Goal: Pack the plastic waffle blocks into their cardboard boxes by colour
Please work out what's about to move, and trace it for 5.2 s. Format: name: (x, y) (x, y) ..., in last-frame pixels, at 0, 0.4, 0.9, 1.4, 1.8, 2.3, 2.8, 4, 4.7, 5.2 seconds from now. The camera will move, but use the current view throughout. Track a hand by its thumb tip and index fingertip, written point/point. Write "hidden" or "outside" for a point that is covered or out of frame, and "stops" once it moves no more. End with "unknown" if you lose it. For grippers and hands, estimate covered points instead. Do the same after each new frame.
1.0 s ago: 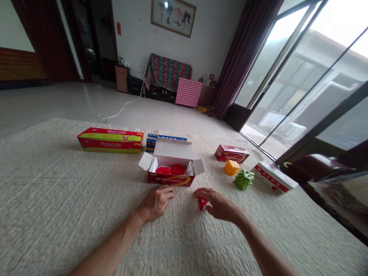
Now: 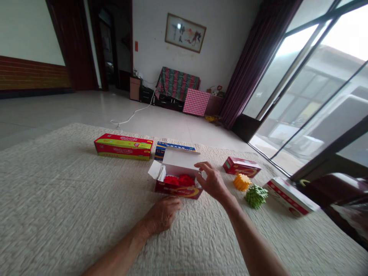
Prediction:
red cardboard box with gold swirl: (178, 186) (178, 186) (177, 185) (177, 187) (177, 191) stops
left hand: (173, 210)/(182, 212) (158, 192)/(162, 191) (154, 189)/(154, 174) (156, 190)/(160, 179) (158, 190)/(159, 182) (155, 188)/(155, 188) (156, 186)/(157, 183) (152, 185)/(156, 183) (154, 184)/(157, 183) (155, 184)/(156, 185)
right hand: (199, 173)/(196, 167) (217, 187)/(219, 179) (205, 190)/(208, 177) (203, 189)/(198, 185) (205, 189)/(200, 188) (202, 185)/(200, 179) (203, 185)/(202, 175) (199, 188)/(196, 184) (199, 185)/(195, 183) (199, 184)/(195, 183)

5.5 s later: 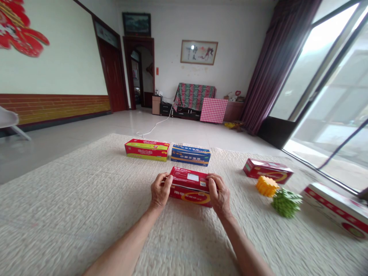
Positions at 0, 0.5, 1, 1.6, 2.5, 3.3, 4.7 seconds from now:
red cardboard box with gold swirl: (190, 187) (191, 187) (191, 187) (190, 186) (188, 185) (231, 170) (227, 160)
left hand: (170, 176)/(171, 177) (170, 175)/(170, 176) (169, 176)/(172, 173) (168, 177)/(174, 175) (170, 177)/(170, 171) (178, 181)/(178, 180) (240, 182)/(247, 176)
right hand: (211, 179)/(207, 179) (211, 186)/(208, 179) (210, 186)/(208, 179) (210, 185)/(206, 182) (200, 194)/(200, 179) (231, 176)/(227, 160) (256, 170)/(247, 158)

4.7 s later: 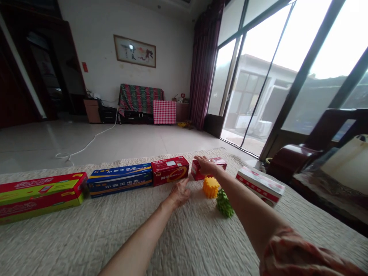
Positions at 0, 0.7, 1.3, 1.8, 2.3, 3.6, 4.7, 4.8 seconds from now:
red cardboard box with gold swirl: (209, 168) (202, 169) (121, 262) outside outside outside outside outside
left hand: (188, 192)/(193, 181) (191, 189)/(179, 164) outside/(102, 232) outside/(67, 242) outside/(58, 237) outside/(68, 232) outside/(45, 265) outside/(43, 269)
right hand: (200, 170)/(191, 159) (193, 179)/(184, 168) (167, 228)/(164, 208) (149, 237)/(150, 216) (142, 243)/(146, 215) (135, 250)/(142, 210) (140, 229)/(129, 229) (137, 230)/(132, 229)

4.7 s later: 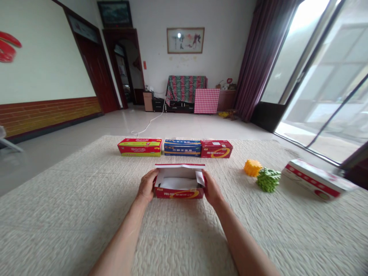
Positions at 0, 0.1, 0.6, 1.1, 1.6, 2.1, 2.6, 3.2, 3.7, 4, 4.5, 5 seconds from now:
red cardboard box with gold swirl: (179, 186) (179, 188) (180, 190) (180, 189) (176, 188) (178, 189) (178, 188) (176, 188) (178, 188) (180, 187) (183, 190) (193, 190)
left hand: (159, 170)/(161, 171) (160, 169)/(160, 172) (158, 169)/(155, 160) (161, 170)/(163, 162) (161, 174)/(165, 166) (156, 173)/(162, 169) (157, 173)/(163, 170) (156, 172)/(163, 169) (158, 172)/(165, 169) (160, 173)/(166, 169) (162, 179)/(166, 171) (175, 180)/(177, 173)
right hand: (202, 169)/(194, 169) (200, 169)/(195, 170) (201, 170)/(198, 171) (203, 176)/(199, 175) (185, 178)/(183, 174) (203, 186)/(199, 179) (203, 182)/(198, 177) (200, 181)/(198, 175) (202, 182)/(199, 174) (203, 184)/(200, 176) (205, 189)/(203, 180) (215, 181)/(212, 175)

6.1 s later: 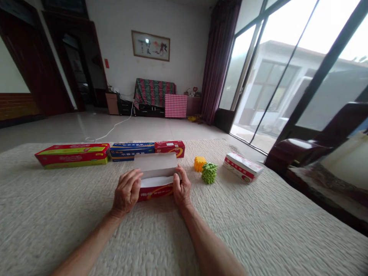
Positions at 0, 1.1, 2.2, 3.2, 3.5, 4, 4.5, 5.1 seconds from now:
red cardboard box with gold swirl: (156, 186) (155, 187) (156, 187) (158, 183) (159, 182) (160, 179) stops
green triangular waffle block: hidden hidden (205, 168) (182, 197) (182, 197) (184, 193) stops
green square waffle block: hidden hidden hidden (208, 168) (208, 168) (208, 168) (208, 170) (173, 164)
left hand: (138, 181)/(143, 175) (140, 181)/(142, 175) (140, 181)/(142, 175) (142, 183)/(144, 175) (146, 189)/(144, 182) (144, 182)/(146, 172) (142, 164)/(144, 161) (147, 160)/(150, 158)
right hand: (176, 176)/(174, 170) (203, 165)/(210, 154) (205, 165)/(204, 162) (190, 198)/(185, 196) (190, 200)/(185, 199) (196, 190)/(191, 182) (207, 173)/(206, 167) (172, 168)/(170, 157)

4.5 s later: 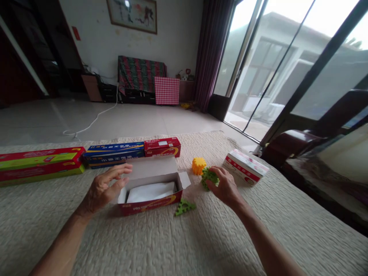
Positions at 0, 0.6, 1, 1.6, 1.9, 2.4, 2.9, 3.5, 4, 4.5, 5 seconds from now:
green square waffle block: (210, 175) (169, 176) (145, 184) (140, 187) (140, 194) stops
green square waffle block: hidden (210, 175) (210, 175) (210, 175) (210, 175) (210, 175) (211, 175) (162, 179) (139, 189) stops
left hand: (128, 178)/(132, 173) (135, 170)/(139, 167) (132, 167)/(137, 163) stops
right hand: (209, 180)/(208, 171) (168, 184)/(165, 168) (138, 186)/(144, 176) (130, 191)/(143, 185) (148, 175)/(157, 177) (220, 179)/(207, 165) (219, 179)/(206, 169) (166, 187)/(155, 175) (143, 194)/(130, 184) (204, 164)/(197, 159) (216, 181)/(208, 171)

